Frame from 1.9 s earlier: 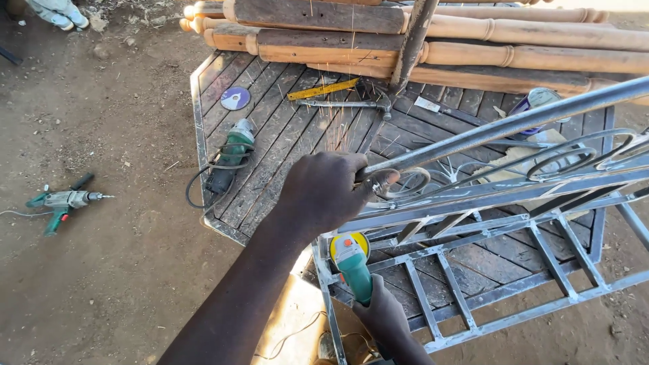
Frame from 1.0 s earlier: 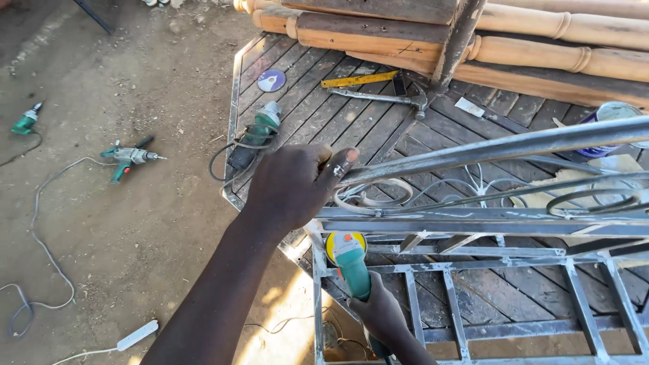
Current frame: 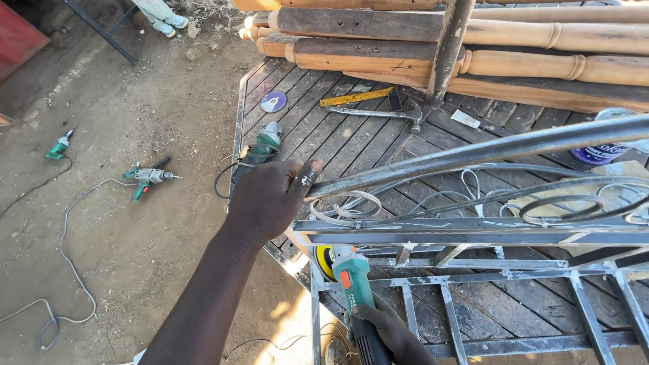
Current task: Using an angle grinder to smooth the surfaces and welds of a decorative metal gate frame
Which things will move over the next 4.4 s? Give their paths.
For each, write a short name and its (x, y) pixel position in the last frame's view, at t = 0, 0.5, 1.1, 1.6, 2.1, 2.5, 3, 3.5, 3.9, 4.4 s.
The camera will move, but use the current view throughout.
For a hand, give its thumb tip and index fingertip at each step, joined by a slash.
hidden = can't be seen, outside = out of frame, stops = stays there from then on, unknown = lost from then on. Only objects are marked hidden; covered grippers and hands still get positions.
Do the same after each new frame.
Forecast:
teal angle grinder with yellow disc: (353, 284) (348, 288) (344, 298) (344, 292) (346, 286) (368, 303) (393, 326) (355, 304) (360, 301) (362, 291)
arched decorative metal gate frame: (568, 228) (580, 234) (574, 232) (574, 225) (584, 226) (592, 229) (570, 254) (459, 274) (450, 257) (490, 248)
left hand: (315, 163)/(306, 194) (314, 161)/(304, 190) (311, 159)/(299, 191) (312, 154)/(303, 183) (312, 155)/(301, 187) (312, 151)/(304, 183) (321, 184)/(317, 191) (322, 239)/(311, 228) (324, 230)/(309, 225) (326, 221)/(300, 221)
right hand: (353, 308)/(350, 303) (351, 308)/(342, 306) (348, 321)/(334, 333) (344, 319)/(337, 322) (348, 310)/(340, 311) (372, 346)/(367, 319) (375, 363)/(387, 342) (339, 337)/(355, 332) (337, 323)/(354, 319) (337, 307)/(350, 309)

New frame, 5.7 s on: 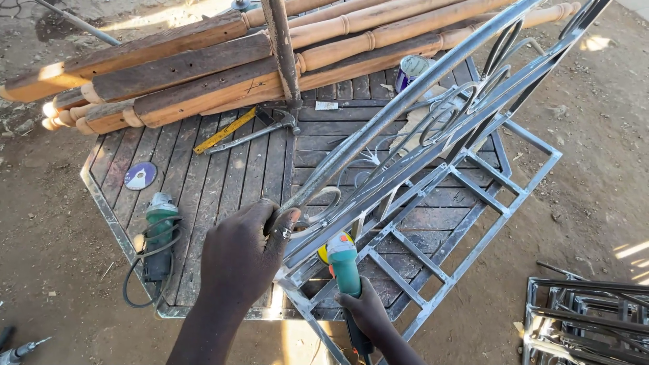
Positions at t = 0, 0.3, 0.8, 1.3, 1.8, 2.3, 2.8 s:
teal angle grinder with yellow disc: (345, 268) (347, 269) (341, 269) (343, 270) (338, 291) (330, 299) (332, 304)
arched decorative metal gate frame: (451, 137) (448, 139) (461, 137) (461, 142) (437, 141) (414, 151) (416, 154)
right hand: (336, 298)/(343, 290) (338, 299)/(346, 293) (333, 294)/(342, 285) (336, 300)/(343, 289) (340, 325)/(351, 303) (333, 331)/(348, 314) (332, 338)/(346, 318)

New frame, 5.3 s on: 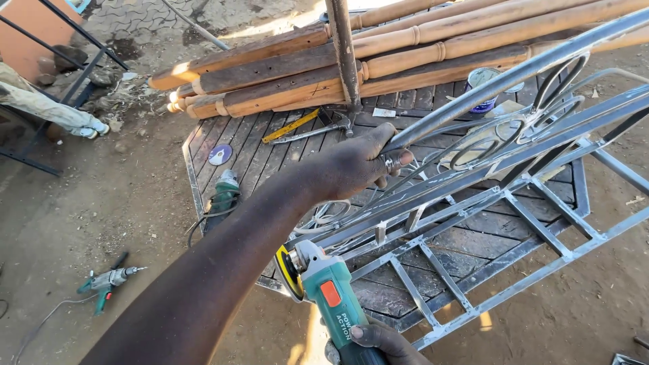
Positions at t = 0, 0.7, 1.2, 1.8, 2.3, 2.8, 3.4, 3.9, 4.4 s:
teal angle grinder with yellow disc: (331, 294) (333, 299) (327, 292) (324, 292) (325, 292) (324, 292) (322, 292) (324, 295) (335, 306)
arched decorative metal gate frame: (502, 164) (523, 167) (528, 170) (537, 167) (543, 167) (545, 166) (537, 169) (545, 170) (550, 177)
left hand: (409, 160)/(394, 163) (414, 165)/(407, 165) (411, 175)/(398, 179) (411, 175)/(404, 182) (415, 175)/(407, 183) (416, 176)/(408, 183) (412, 172)/(406, 176) (420, 175)/(411, 181) (414, 177)/(409, 178)
right hand: (353, 319)/(338, 320) (351, 316)/(335, 312) (348, 311)/(335, 313) (342, 316)/(330, 314) (341, 317)/(329, 313) (338, 317)/(327, 315) (337, 318)/(324, 316) (344, 316)/(329, 320) (353, 335)/(341, 338)

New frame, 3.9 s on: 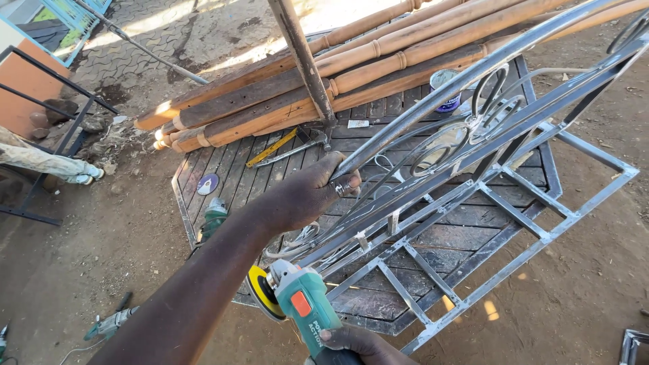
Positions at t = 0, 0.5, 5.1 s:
teal angle grinder with yellow disc: (303, 304) (316, 314) (595, 242)
arched decorative metal gate frame: (464, 160) (471, 164) (420, 224)
left hand: (357, 180)/(357, 186) (356, 182)/(357, 184) (419, 277)/(426, 277)
right hand: (321, 321)/(313, 329) (333, 339)/(326, 344) (610, 268)/(581, 271)

